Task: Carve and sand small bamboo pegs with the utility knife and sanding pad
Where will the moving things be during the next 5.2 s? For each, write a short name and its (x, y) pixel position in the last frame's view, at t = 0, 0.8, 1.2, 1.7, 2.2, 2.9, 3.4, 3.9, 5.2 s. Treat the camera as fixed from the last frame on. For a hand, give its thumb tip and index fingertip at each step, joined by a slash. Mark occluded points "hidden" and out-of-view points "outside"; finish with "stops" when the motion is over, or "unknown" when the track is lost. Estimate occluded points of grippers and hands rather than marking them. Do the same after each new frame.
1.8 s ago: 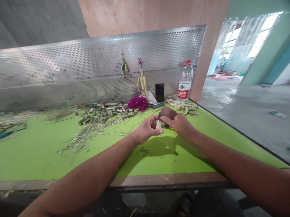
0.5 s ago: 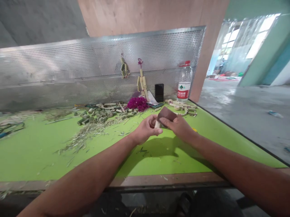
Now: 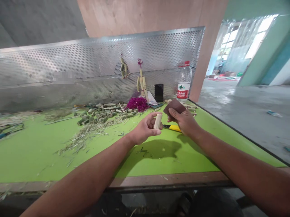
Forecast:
brown sanding pad: (174, 110) (166, 115) (165, 116) (170, 112) (163, 113) (156, 109) (155, 113) (156, 115) (158, 111)
left hand: (163, 133)/(161, 115) (166, 129)/(166, 116) (163, 123)/(162, 117) (165, 127)/(163, 125) (165, 127)/(161, 129) (158, 124)/(157, 121) (158, 122)/(157, 119) (159, 120)/(160, 118) (159, 119)/(160, 115)
right hand: (170, 110)/(168, 111) (161, 119)/(162, 118) (161, 120)/(162, 119) (166, 114)/(165, 111) (164, 115)/(171, 119) (154, 109)/(155, 110) (153, 116)/(155, 116) (155, 117)/(162, 123) (156, 114)/(161, 119)

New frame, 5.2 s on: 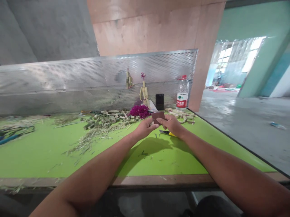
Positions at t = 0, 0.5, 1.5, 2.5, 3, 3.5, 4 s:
small pale bamboo peg: hidden hidden (155, 126) (153, 122) (152, 121) (155, 129) (151, 122)
brown sanding pad: (158, 118) (157, 119) (159, 117) (158, 118) (164, 113) (159, 118) (160, 115)
left hand: (160, 124)/(160, 121) (160, 123)/(162, 122) (159, 127)/(161, 126) (161, 123)/(162, 121) (158, 121)/(154, 125) (160, 128)/(161, 128) (159, 122)/(155, 125)
right hand: (157, 119)/(161, 125) (156, 121)/(162, 126) (157, 118)/(164, 124) (156, 120)/(163, 125) (162, 112)/(170, 121) (157, 118)/(164, 124) (159, 116)/(167, 122)

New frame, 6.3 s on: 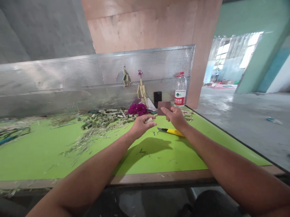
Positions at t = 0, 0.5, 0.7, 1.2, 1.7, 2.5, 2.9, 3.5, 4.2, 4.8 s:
small pale bamboo peg: (149, 121) (153, 122) (153, 121) (153, 128) (153, 125) (154, 121) (146, 116) (154, 122) (156, 123) (152, 125)
brown sanding pad: (164, 108) (162, 110) (162, 109) (157, 114) (157, 115) (161, 112) (165, 108) (160, 111) (162, 110) (156, 115)
left hand: (158, 124)/(155, 121) (156, 122)/(159, 120) (158, 123)/(158, 118) (157, 123)/(157, 121) (156, 123)/(155, 121) (157, 124)/(158, 123) (150, 114)/(149, 115) (156, 122)/(159, 116) (160, 129)/(160, 119) (161, 128)/(155, 117)
right hand: (160, 110)/(167, 118) (161, 109)/(162, 118) (160, 109)/(163, 118) (154, 117)/(159, 121) (154, 118)/(156, 119) (156, 115)/(161, 119) (161, 109)/(167, 114) (157, 114)/(159, 117) (158, 112)/(162, 117) (152, 118)/(153, 122)

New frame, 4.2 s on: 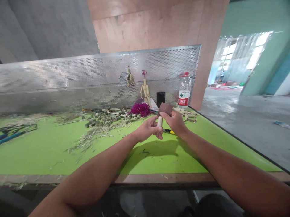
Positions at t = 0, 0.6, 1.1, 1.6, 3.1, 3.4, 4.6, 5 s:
brown sanding pad: (165, 110) (159, 115) (157, 118) (161, 115) (159, 115) (168, 108) (159, 115) (161, 113)
right hand: (162, 112)/(165, 117) (156, 118)/(157, 122) (155, 120)/(156, 123) (157, 117)/(157, 123) (156, 118)/(160, 123) (163, 111)/(165, 118) (157, 118)/(163, 124) (156, 117)/(160, 123)

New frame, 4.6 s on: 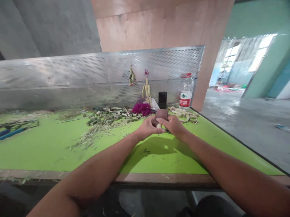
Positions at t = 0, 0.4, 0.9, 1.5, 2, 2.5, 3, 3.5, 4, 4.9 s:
left hand: (167, 132)/(163, 122) (165, 128)/(160, 119) (167, 129)/(159, 117) (168, 132)/(164, 120) (166, 126)/(162, 118) stops
right hand: (159, 118)/(165, 124) (158, 117)/(161, 123) (158, 118)/(159, 123) (160, 115)/(166, 122) (159, 115)/(163, 123) (159, 115)/(162, 122) (159, 116)/(159, 121) stops

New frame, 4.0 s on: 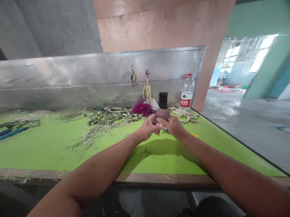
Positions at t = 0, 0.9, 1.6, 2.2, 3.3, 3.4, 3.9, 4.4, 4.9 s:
brown sanding pad: (162, 115) (164, 113) (164, 114) (162, 115) (161, 116) (163, 113) (172, 108) (161, 116) (163, 113)
left hand: (166, 127)/(163, 121) (167, 127)/(162, 120) (168, 129)/(163, 122) (165, 126)/(162, 121) (166, 128)/(161, 121) (166, 128)/(162, 119) (163, 130)/(161, 115) (167, 130)/(162, 118) (165, 130)/(161, 119)
right hand: (159, 117)/(158, 122) (159, 118)/(159, 120) (159, 116)/(159, 121) (159, 117)/(157, 120) (158, 119)/(159, 123) (160, 116)/(163, 121) (169, 109)/(173, 119) (158, 119)/(159, 123) (158, 118)/(158, 122)

